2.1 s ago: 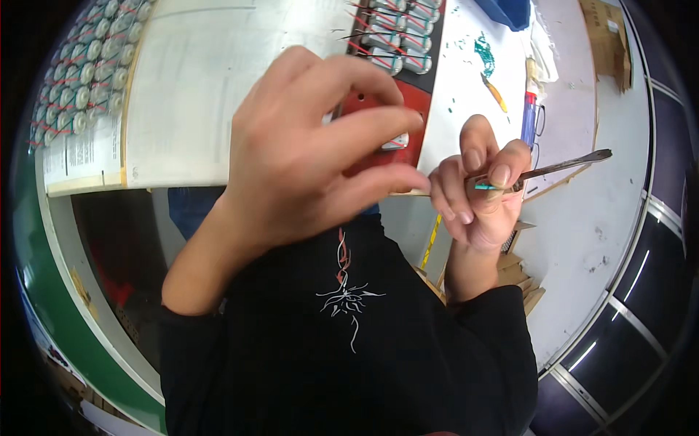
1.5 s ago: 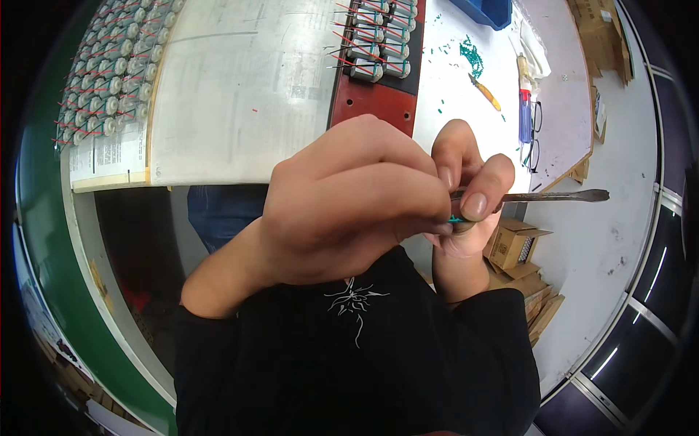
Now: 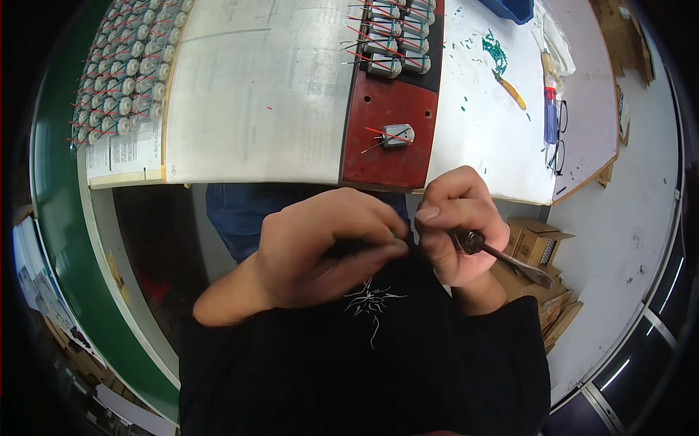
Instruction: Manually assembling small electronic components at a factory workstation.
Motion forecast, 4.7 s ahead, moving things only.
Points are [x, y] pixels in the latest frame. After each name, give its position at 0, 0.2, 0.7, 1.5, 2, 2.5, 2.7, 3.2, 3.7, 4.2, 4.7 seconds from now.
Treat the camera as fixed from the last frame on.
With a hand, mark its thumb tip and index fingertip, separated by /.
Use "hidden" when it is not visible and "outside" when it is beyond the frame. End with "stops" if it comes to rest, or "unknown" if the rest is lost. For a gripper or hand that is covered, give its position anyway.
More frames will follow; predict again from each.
flathead screwdriver: [488, 250] [488, 244] [490, 232] [442, 112] [427, 102] [425, 107] [439, 104] [461, 138] [448, 125] [448, 130] [473, 116]
tiny green component: hidden [409, 243] [412, 194] [415, 131] [413, 127] [412, 123] [418, 125] [409, 129] [408, 129] [409, 129] hidden
left hand: [388, 245]/[386, 233] [388, 247]/[384, 228] [408, 256]/[407, 223] [394, 140]/[395, 117] [399, 133]/[391, 101] [406, 135]/[400, 99] [409, 135]/[407, 106] [408, 124]/[410, 104] [407, 118]/[407, 102] [405, 120]/[407, 102] [389, 134]/[408, 118]
right hand: [413, 241]/[422, 216] [407, 267]/[410, 237] [415, 238]/[419, 226] [425, 128]/[429, 116] [414, 122]/[420, 108] [413, 122]/[421, 112] [422, 120]/[430, 112] [460, 139]/[471, 143] [447, 119]/[476, 128] [451, 122]/[479, 134] [475, 108]/[451, 99]

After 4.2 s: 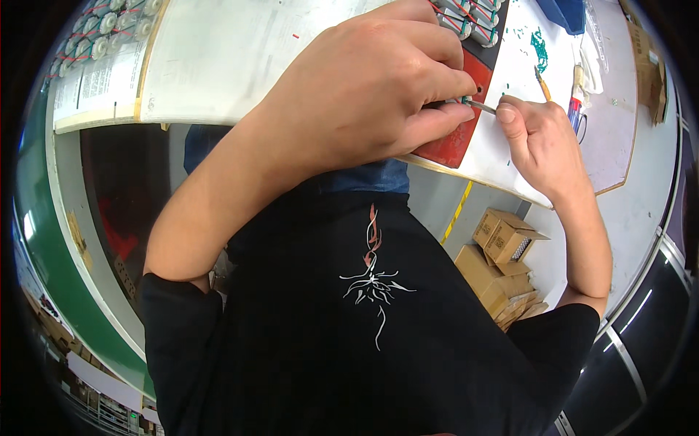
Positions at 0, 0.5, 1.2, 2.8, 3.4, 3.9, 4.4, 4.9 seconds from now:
flathead screwdriver: [500, 113] [518, 105] [538, 96] [530, 65] stops
small silver motor with wires: [459, 101] [470, 104] [483, 100] [500, 105] [500, 105] [465, 95] stops
tiny green component: [466, 100] hidden hidden [505, 247] [477, 239] [466, 98] stops
left hand: [463, 89]/[473, 71] [438, 100]/[469, 88] [419, 94]/[461, 61] [493, 248]/[493, 232] [461, 247]/[471, 227] [436, 104]/[465, 59] [439, 105]/[466, 53] [446, 110]/[475, 61]
right hand: [494, 104]/[511, 124] [530, 99]/[503, 82] [533, 110]/[549, 93] [494, 256]/[505, 228] [464, 254]/[478, 234] [481, 106]/[483, 97] [471, 101]/[473, 95] [467, 98]/[472, 92]

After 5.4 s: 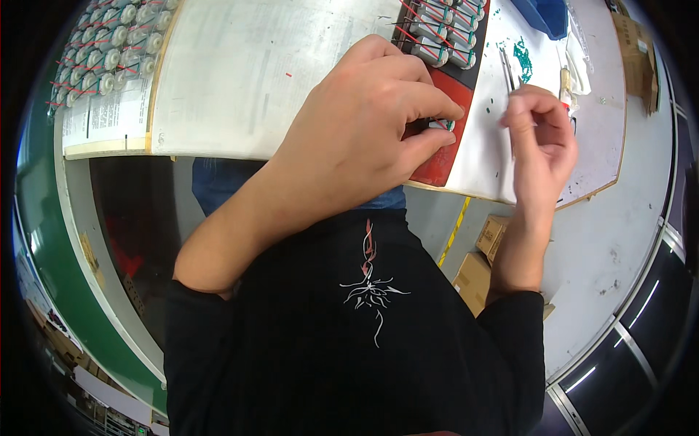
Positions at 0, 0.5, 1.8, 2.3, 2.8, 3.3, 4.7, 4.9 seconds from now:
flathead screwdriver: [511, 96] [533, 119] [473, 120] [470, 118] [465, 130] [462, 124] [558, 95] [553, 91]
small silver motor with wires: [441, 125] [442, 123] hidden [440, 122] [443, 125] [440, 123] [455, 82] [455, 82]
row of wired silver motors: [433, 26] [433, 26] [433, 26] [433, 26] [433, 26] [433, 26] [424, 31] [410, 34]
right hand: [497, 109]/[504, 101] [526, 123]/[524, 116] [455, 123]/[485, 129] [457, 120]/[483, 138] [452, 127]/[478, 142] [452, 121]/[478, 135] [583, 93]/[542, 100] [579, 86]/[541, 95]

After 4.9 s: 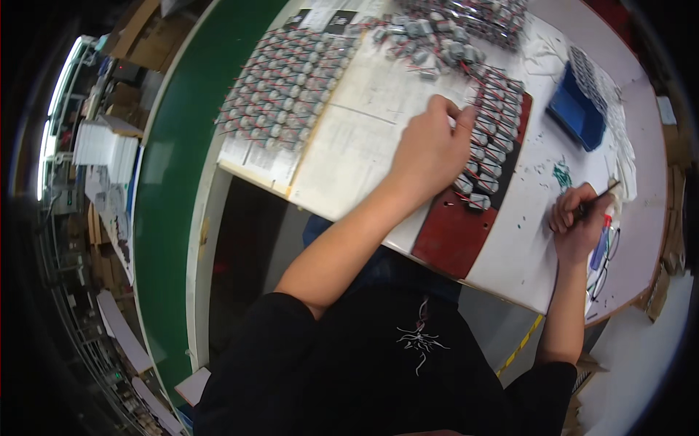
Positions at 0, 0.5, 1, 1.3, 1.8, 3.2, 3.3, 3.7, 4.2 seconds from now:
row of wired silver motors: [467, 163] [471, 159] [362, 105] [299, 115] [295, 115] hidden hidden hidden hidden
left hand: [470, 112]/[450, 118] [474, 110]/[464, 121] [359, 63]/[353, 78] [299, 76]/[292, 85] [299, 84]/[286, 89] [442, 174]/[421, 121] [488, 190]/[458, 137] [497, 144]/[467, 127] [511, 152]/[488, 145]

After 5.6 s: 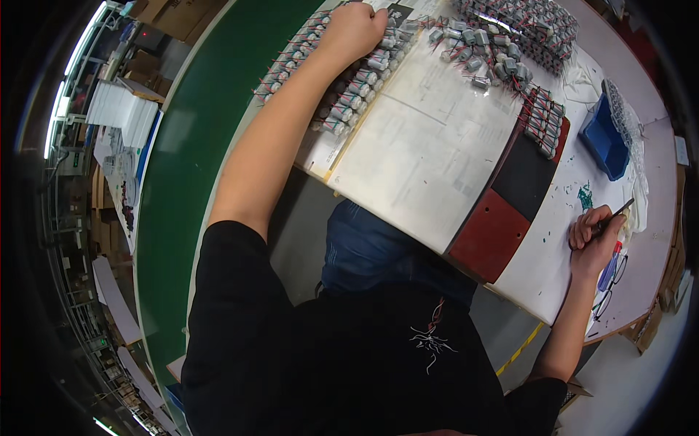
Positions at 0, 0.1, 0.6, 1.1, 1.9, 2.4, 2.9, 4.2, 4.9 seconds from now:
row of wired silver motors: [380, 57] [381, 59] [385, 52] [385, 42] hidden hidden hidden hidden hidden
left hand: [385, 13]/[367, 26] [387, 16]/[370, 26] [399, 22]/[381, 22] [390, 24]/[379, 22] [395, 58]/[402, 16] [394, 68]/[398, 17] [399, 69]/[401, 18] [384, 38]/[386, 3] [274, 23]/[281, 11]

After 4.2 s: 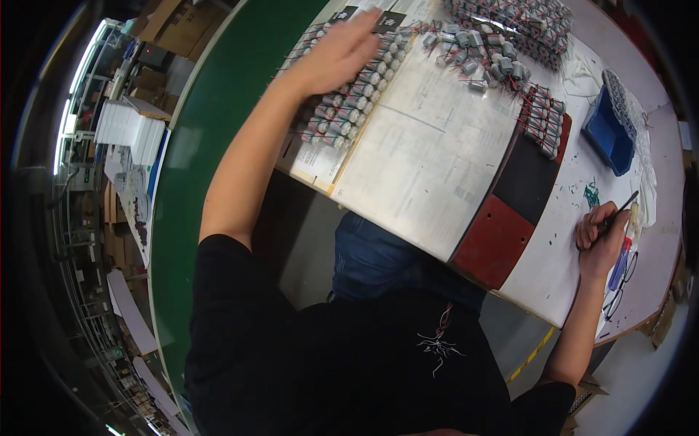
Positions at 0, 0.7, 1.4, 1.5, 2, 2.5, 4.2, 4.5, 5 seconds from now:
flathead screwdriver: [614, 216] [620, 215] [614, 217] [614, 217] [614, 216] [615, 220] [416, 93] stops
clear plastic tray: [620, 104] [620, 104] [620, 104] [620, 104] [629, 99] hidden [331, 79] [332, 81] [337, 79]
left hand: [377, 49]/[377, 12] [269, 42]/[275, 28] [442, 90]/[444, 80] [518, 96]/[511, 88] [622, 131]/[619, 126] unknown
right hand: [628, 209]/[599, 223] [632, 208]/[606, 221] [612, 204]/[597, 221] [609, 202]/[596, 219] [601, 207]/[598, 204] [598, 220]/[601, 219] [383, 86]/[390, 90] [385, 86]/[394, 90] [382, 93]/[393, 97]

